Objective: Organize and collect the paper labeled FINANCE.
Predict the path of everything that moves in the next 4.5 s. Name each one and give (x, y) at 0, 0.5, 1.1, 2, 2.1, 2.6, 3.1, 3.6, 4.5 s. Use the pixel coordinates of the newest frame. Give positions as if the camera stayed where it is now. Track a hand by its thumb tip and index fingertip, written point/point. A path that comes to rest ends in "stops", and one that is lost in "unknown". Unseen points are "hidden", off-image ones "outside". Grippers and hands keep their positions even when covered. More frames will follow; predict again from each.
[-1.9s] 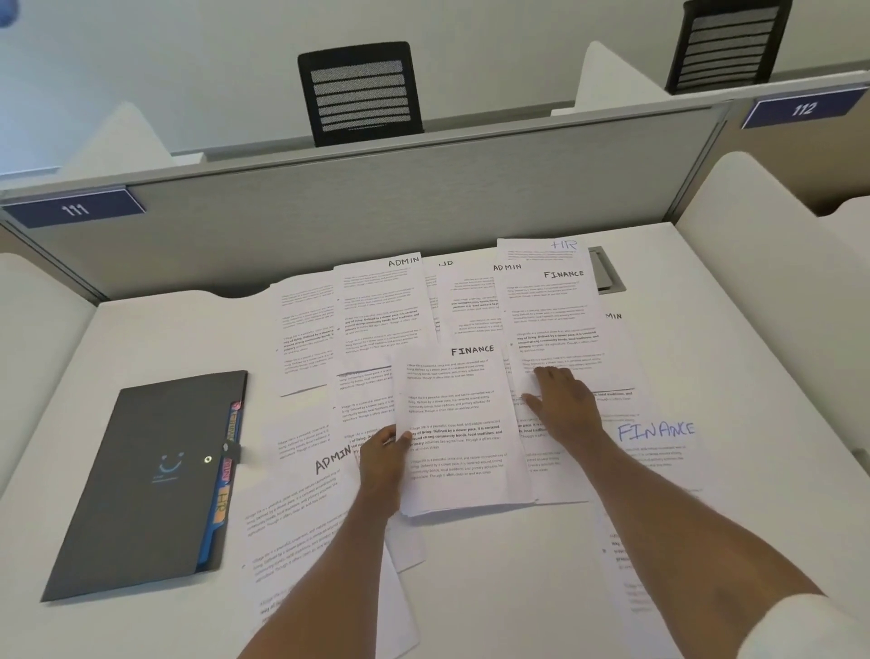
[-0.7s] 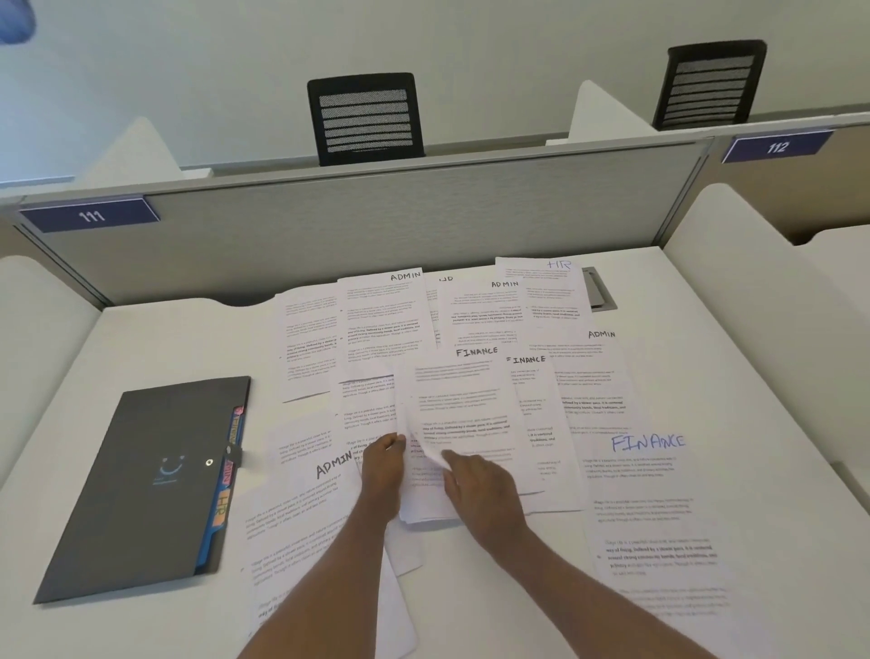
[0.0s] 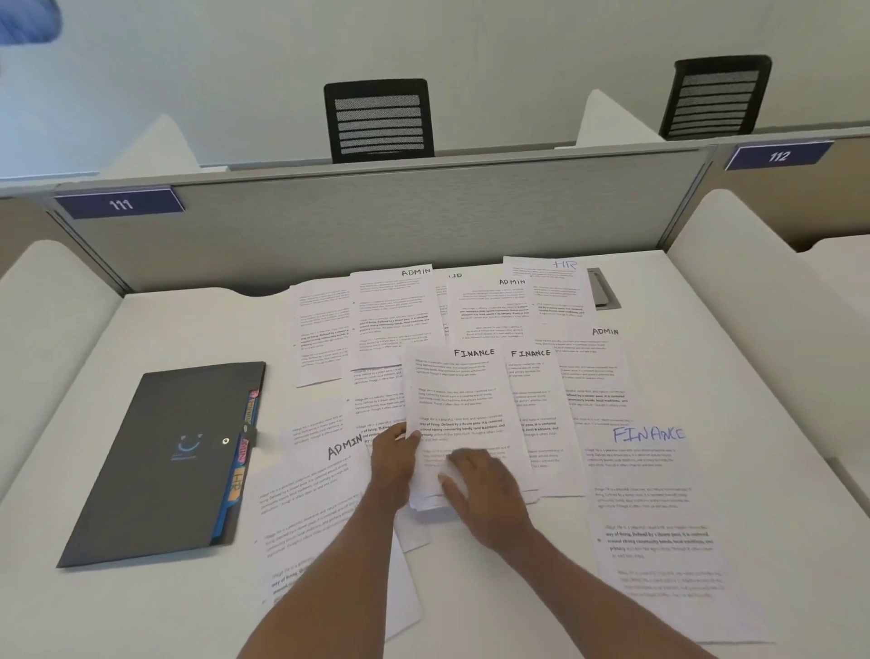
stack of FINANCE papers: (464, 433) (445, 445) (447, 461) (450, 464) (449, 464) (450, 482) (447, 467) (482, 460) (511, 477)
FINANCE sheet with black label: (464, 421) (445, 437) (447, 455) (450, 458) (449, 458) hidden hidden hidden hidden
FINANCE sheet with black label: (542, 420) (542, 420) (532, 438) (517, 401) (517, 402) (465, 443) (445, 477) (491, 471) (531, 488)
left hand: (418, 437)/(424, 430) (389, 462)/(393, 453) (392, 477)/(397, 468) (398, 479)/(398, 470) (397, 479)/(399, 469) (387, 474)/(397, 477) (402, 478)/(405, 468) (431, 472)/(434, 459) (460, 487)/(466, 475)
right hand: (447, 476)/(453, 461) (546, 447)/(578, 431) (554, 452)/(582, 430) (575, 392)/(569, 386) (581, 393)/(575, 387) (531, 443)/(528, 451) (498, 469)/(502, 469) (567, 467)/(576, 456) (651, 506)/(724, 505)

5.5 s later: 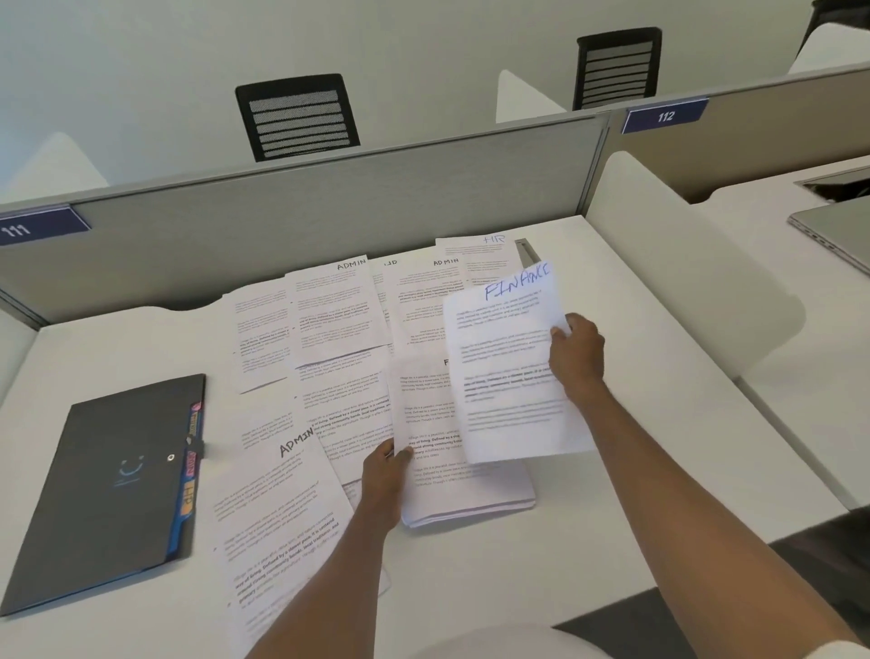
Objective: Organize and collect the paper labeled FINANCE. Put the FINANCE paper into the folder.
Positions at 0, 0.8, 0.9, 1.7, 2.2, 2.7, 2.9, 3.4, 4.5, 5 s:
stack of FINANCE papers: (453, 446) (456, 434) (451, 427) (413, 373) (433, 400) (441, 399) (449, 388) (414, 397) (264, 460) (260, 460)
FINANCE sheet with blue label: (514, 367) (456, 426) (450, 420) (409, 376) (430, 401) (438, 400) (445, 390) (401, 402) (221, 466) (217, 465)
left hand: (412, 455)/(417, 444) (410, 456)/(410, 442) (405, 453)/(405, 439) (381, 389)/(385, 375) (403, 405)/(397, 393) (418, 443)/(415, 430) (407, 447)/(411, 434) (369, 470)/(371, 451) (194, 469)/(135, 452) (160, 479)/(128, 444)
right hand: (558, 337)/(553, 342) (489, 400)/(511, 377) (485, 394)/(514, 368) (454, 367)/(449, 357) (458, 397)/(458, 384) (466, 414)/(468, 404) (472, 409)/(473, 401) (454, 407)/(448, 397) (309, 463)/(304, 455) (304, 462)/(297, 457)

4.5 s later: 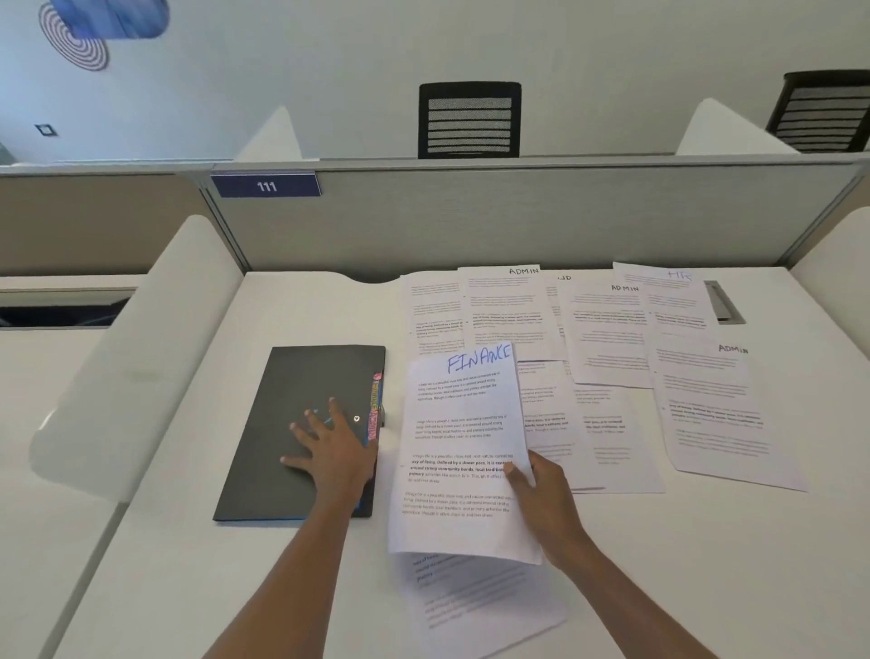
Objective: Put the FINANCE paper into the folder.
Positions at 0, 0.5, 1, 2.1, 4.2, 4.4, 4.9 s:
stack of FINANCE papers: (462, 448) (459, 448) (458, 444) (382, 390) (358, 418) (357, 420) hidden
FINANCE sheet with blue label: (462, 448) (459, 448) (458, 444) (382, 390) hidden hidden hidden
left hand: (378, 436)/(331, 405) (351, 437)/(330, 397) (372, 448)/(336, 418) (305, 412)/(309, 363) (337, 421)/(342, 383) (345, 427)/(344, 377) (362, 431)/(358, 405)
right hand: (510, 465)/(502, 455) (504, 462)/(495, 454) (503, 458)/(494, 451) (429, 383)/(421, 384) (354, 431)/(355, 431) (360, 438)/(363, 430) (345, 460)/(347, 459)

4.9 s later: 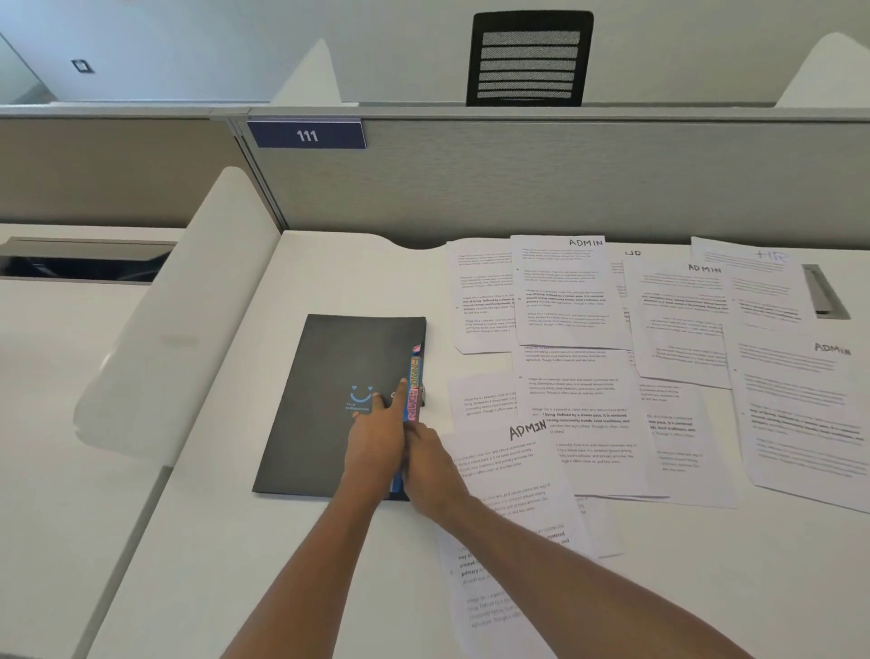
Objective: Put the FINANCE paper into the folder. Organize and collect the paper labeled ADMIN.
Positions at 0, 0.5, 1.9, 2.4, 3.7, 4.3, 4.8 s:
ADMIN sheet with black label: (517, 510) (517, 510) (521, 528) (583, 459) (643, 441) (646, 444) (649, 496)
ADMIN sheet with black label: (805, 414) (805, 414) (805, 414) (805, 414) (797, 416) (812, 386) (697, 408)
left hand: (404, 415)/(400, 386) (407, 447)/(395, 412) (514, 515)/(507, 477) (553, 443)/(524, 408) (615, 437)/(616, 437) (616, 435)/(616, 436) (626, 438)/(618, 437)
right hand: (387, 445)/(388, 442) (491, 466)/(478, 455) (580, 527)/(577, 512) (671, 475)/(666, 469) (815, 461)/outside outside (759, 455)/(772, 454)

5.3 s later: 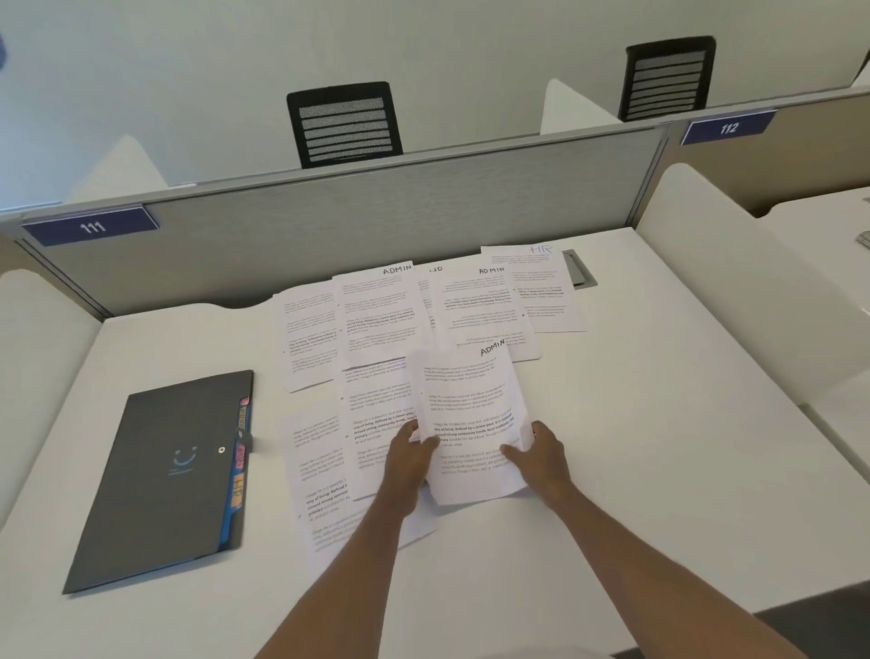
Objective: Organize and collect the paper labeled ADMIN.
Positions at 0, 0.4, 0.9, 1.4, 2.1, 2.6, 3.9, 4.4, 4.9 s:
ADMIN sheet with black label: (466, 437) (460, 414) (454, 389) (443, 391) hidden hidden hidden hidden hidden
ADMIN sheet with black label: (480, 310) (480, 310) (480, 310) (482, 309) (498, 277) (462, 335) (446, 397) (442, 396) (441, 388)
left hand: (434, 442)/(432, 427) (433, 453)/(425, 440) (408, 426)/(407, 412) (405, 432)/(409, 418) (405, 435)/(407, 423) (404, 431)/(405, 426) (413, 456)/(411, 460) (399, 465)/(402, 469) (379, 436)/(387, 446)
right hand: (503, 448)/(525, 442) (498, 438)/(527, 433) (531, 371)/(543, 374) (503, 357)/(536, 346) (534, 329)/(538, 321) (506, 396)/(513, 391) (506, 455)/(506, 451) (501, 433)/(511, 433) (475, 402)/(470, 398)

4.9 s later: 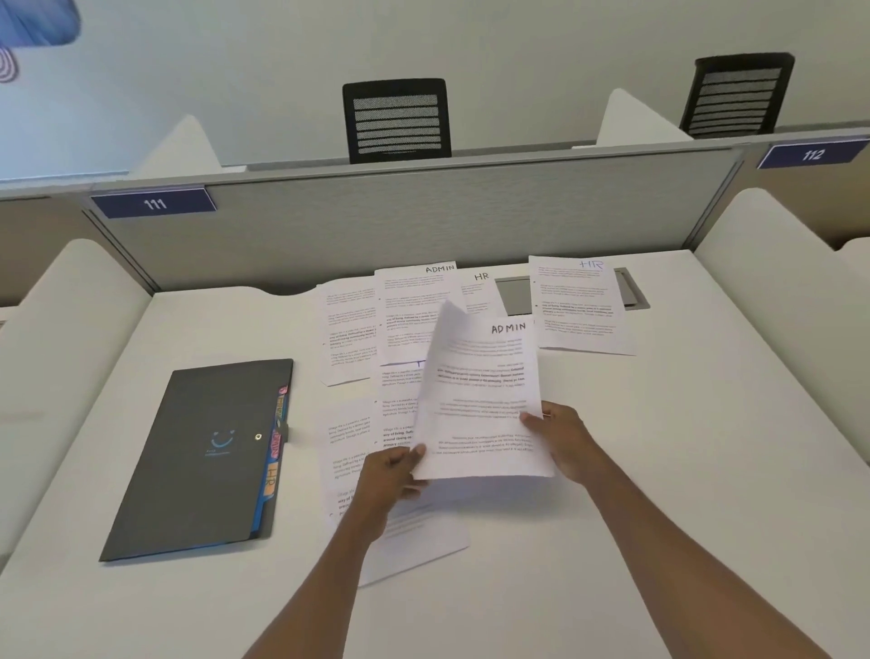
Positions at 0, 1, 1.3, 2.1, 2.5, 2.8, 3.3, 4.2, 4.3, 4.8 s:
ADMIN sheet with black label: (481, 399) (409, 413) (412, 411) (409, 425) (373, 486) hidden hidden hidden hidden hidden
ADMIN sheet with black label: (415, 311) (415, 303) (419, 302) (469, 271) (425, 415) (404, 453) (392, 460) (395, 464) (399, 460) (463, 457)
ADMIN sheet with blue label: (398, 410) (398, 410) (398, 410) (398, 410) (398, 410) (398, 410) (398, 410) (438, 421) (450, 414) (554, 365)
left hand: (418, 443)/(424, 453) (371, 439)/(376, 423) (371, 440)/(377, 425) (368, 448)/(374, 430) (359, 474)/(367, 457) (355, 470)/(365, 463) (344, 489)/(346, 474) (345, 497)/(350, 484) (349, 494)/(353, 481) (417, 483)/(424, 470)
right hand: (518, 419)/(512, 414) (441, 339)/(473, 325) (443, 341)/(469, 329) (521, 287)/(521, 280) (488, 432)/(488, 423) (469, 473)/(469, 466) (470, 443)/(482, 432) (493, 424)/(490, 433) (512, 417)/(505, 423) (623, 380)/(618, 377)

